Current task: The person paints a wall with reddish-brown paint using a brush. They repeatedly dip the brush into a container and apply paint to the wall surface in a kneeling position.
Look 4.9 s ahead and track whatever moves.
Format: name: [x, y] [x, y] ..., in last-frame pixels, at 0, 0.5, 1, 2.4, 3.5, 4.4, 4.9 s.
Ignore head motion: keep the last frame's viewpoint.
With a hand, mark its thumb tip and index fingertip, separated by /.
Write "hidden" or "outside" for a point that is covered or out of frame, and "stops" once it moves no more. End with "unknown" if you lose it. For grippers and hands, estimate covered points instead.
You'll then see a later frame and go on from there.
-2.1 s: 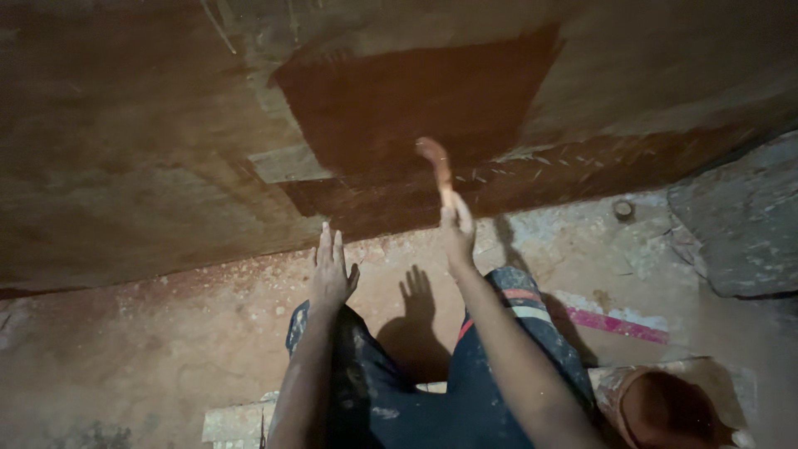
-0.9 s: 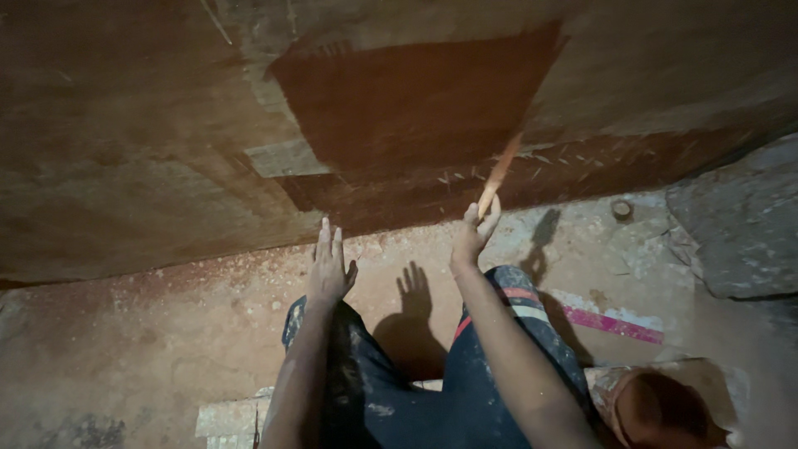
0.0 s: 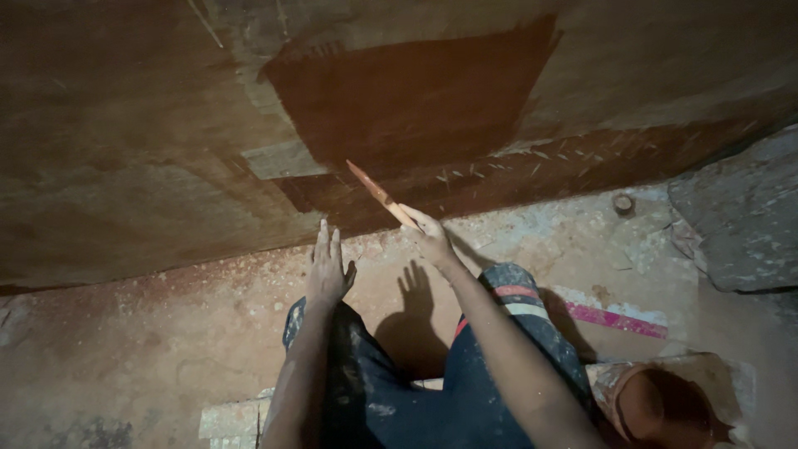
wooden-handled paintbrush: [388, 202] [420, 182] [482, 166] [382, 204] [481, 171] [392, 203] [458, 172]
right hand: [405, 227]/[402, 204] [427, 211]/[431, 190] [473, 197]/[484, 181] [399, 229]/[395, 204] [471, 198]/[483, 184] [407, 229]/[407, 206] [455, 204]/[463, 189]

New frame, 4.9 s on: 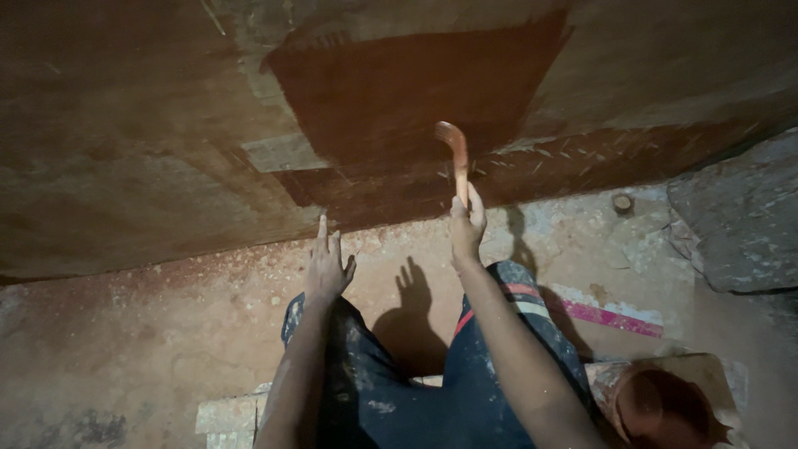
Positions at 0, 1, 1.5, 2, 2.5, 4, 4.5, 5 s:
wooden-handled paintbrush: [460, 168] [452, 180] [439, 169] [406, 180] [378, 190] [404, 144] [447, 135] [482, 140]
left hand: [353, 259]/[336, 232] [351, 255]/[332, 229] [314, 271]/[288, 246] [321, 273]/[294, 256] [380, 261]/[357, 244] [374, 254]/[352, 241] stops
right hand: [457, 201]/[465, 185] [438, 206]/[454, 194] [431, 199]/[441, 184] [418, 209]/[421, 187] [387, 218]/[388, 200] [384, 183]/[399, 159] [429, 173]/[442, 150] [477, 180]/[487, 154]

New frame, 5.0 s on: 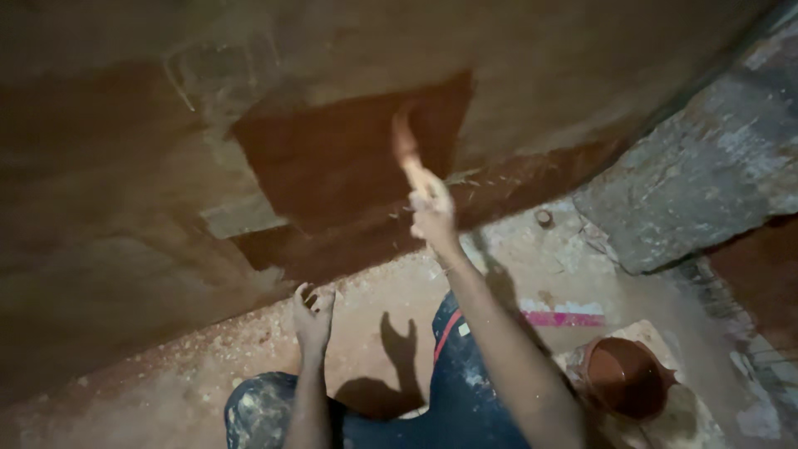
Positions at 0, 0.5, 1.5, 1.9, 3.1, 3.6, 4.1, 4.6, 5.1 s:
wooden-handled paintbrush: [411, 165] [377, 186] [370, 231] [347, 240] [317, 201] [276, 202] [300, 213] [377, 191] [419, 204]
left hand: [331, 295]/[307, 285] [332, 298]/[312, 290] [333, 301]/[313, 291] [331, 296]/[312, 287] [311, 285]/[292, 280] [317, 285]/[298, 280] [321, 288]/[301, 282] stops
right hand: [414, 200]/[418, 176] [396, 217]/[397, 195] [402, 246]/[399, 228] [379, 260]/[378, 241] [315, 238]/[320, 212] [298, 239]/[299, 214] [332, 232]/[331, 209] [386, 221]/[392, 200] [407, 229]/[416, 210]

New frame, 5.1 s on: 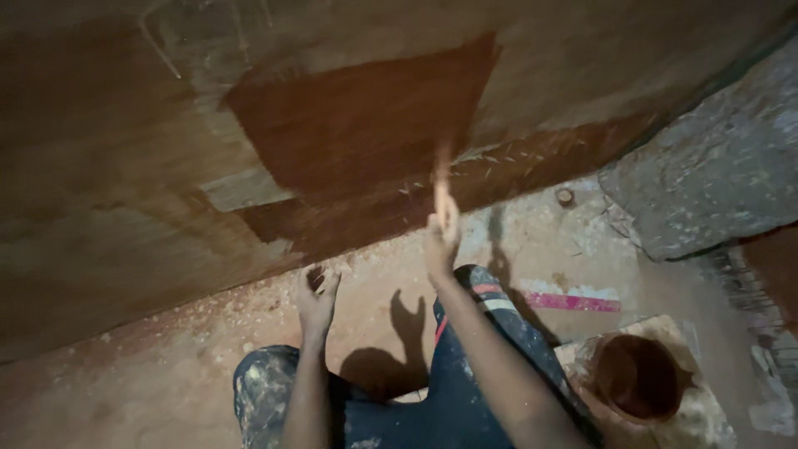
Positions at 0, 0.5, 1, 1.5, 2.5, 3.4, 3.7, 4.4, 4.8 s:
wooden-handled paintbrush: [441, 188] [448, 192] [395, 205] [369, 220] [460, 189] [423, 184] [386, 197] [386, 200] [443, 186]
left hand: [336, 275]/[317, 266] [342, 285]/[323, 274] [354, 291]/[332, 277] [360, 287]/[340, 274] [354, 288]/[332, 273] [352, 289]/[330, 272] [353, 288]/[333, 273] [356, 290]/[338, 275] [360, 293]/[343, 279]
right hand: [426, 215]/[437, 195] [436, 218]/[447, 202] [410, 231]/[416, 212] [400, 243]/[395, 220] [449, 211]/[458, 203] [420, 214]/[427, 199] [406, 225]/[412, 208] [402, 227]/[404, 210] [438, 216]/[447, 207]

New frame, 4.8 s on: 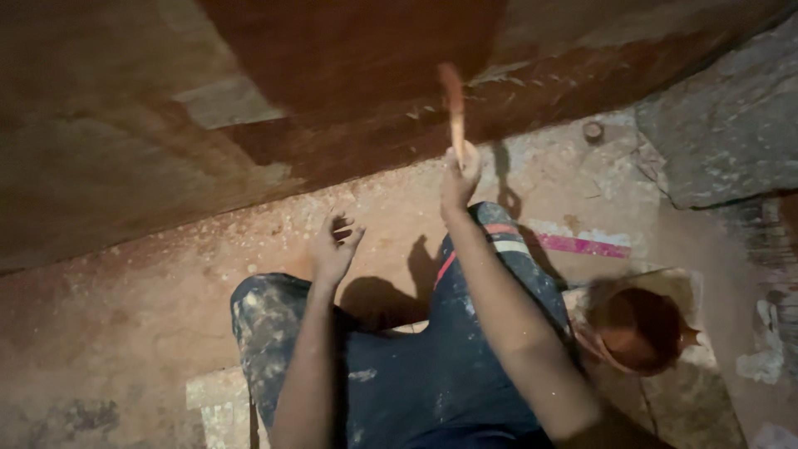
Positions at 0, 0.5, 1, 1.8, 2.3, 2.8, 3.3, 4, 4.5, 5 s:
wooden-handled paintbrush: [456, 117] [382, 133] [458, 123] [458, 115] [375, 138] [431, 120] [390, 121] [385, 129] [449, 116] [398, 123]
right hand: [449, 150]/[459, 141] [398, 165]/[403, 152] [449, 153]/[458, 146] [446, 146]/[456, 138] [397, 167]/[402, 155] [430, 151]/[438, 144] [403, 155]/[409, 143] [402, 162]/[406, 148] [436, 147]/[447, 135] [407, 159]/[411, 141]

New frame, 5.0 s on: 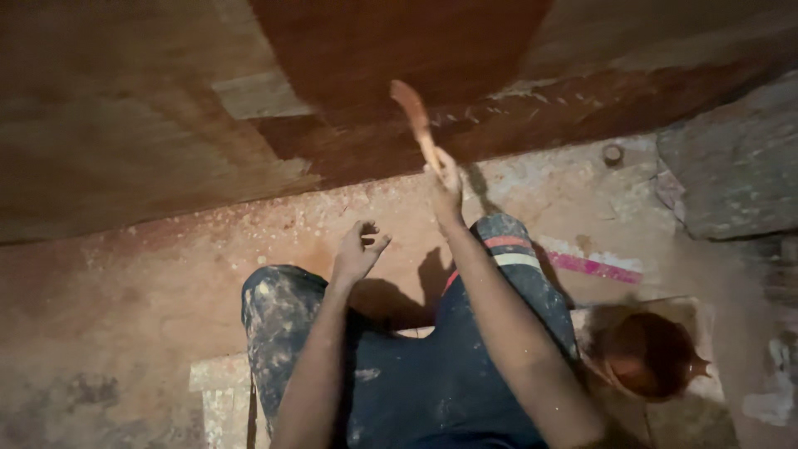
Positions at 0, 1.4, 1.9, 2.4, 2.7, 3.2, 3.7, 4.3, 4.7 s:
wooden-handled paintbrush: [423, 132] [422, 141] [476, 125] [394, 144] [474, 131] [406, 142] [472, 125] [399, 142] [481, 126]
left hand: [389, 237]/[373, 224] [341, 232]/[321, 193] stops
right hand: [428, 168]/[434, 150] [423, 172]/[430, 153] [461, 157]/[474, 144] [414, 174]/[419, 155] [463, 162]/[478, 150] [414, 173]/[419, 151] [464, 158]/[476, 141] [409, 177]/[416, 151] [467, 157]/[485, 142]

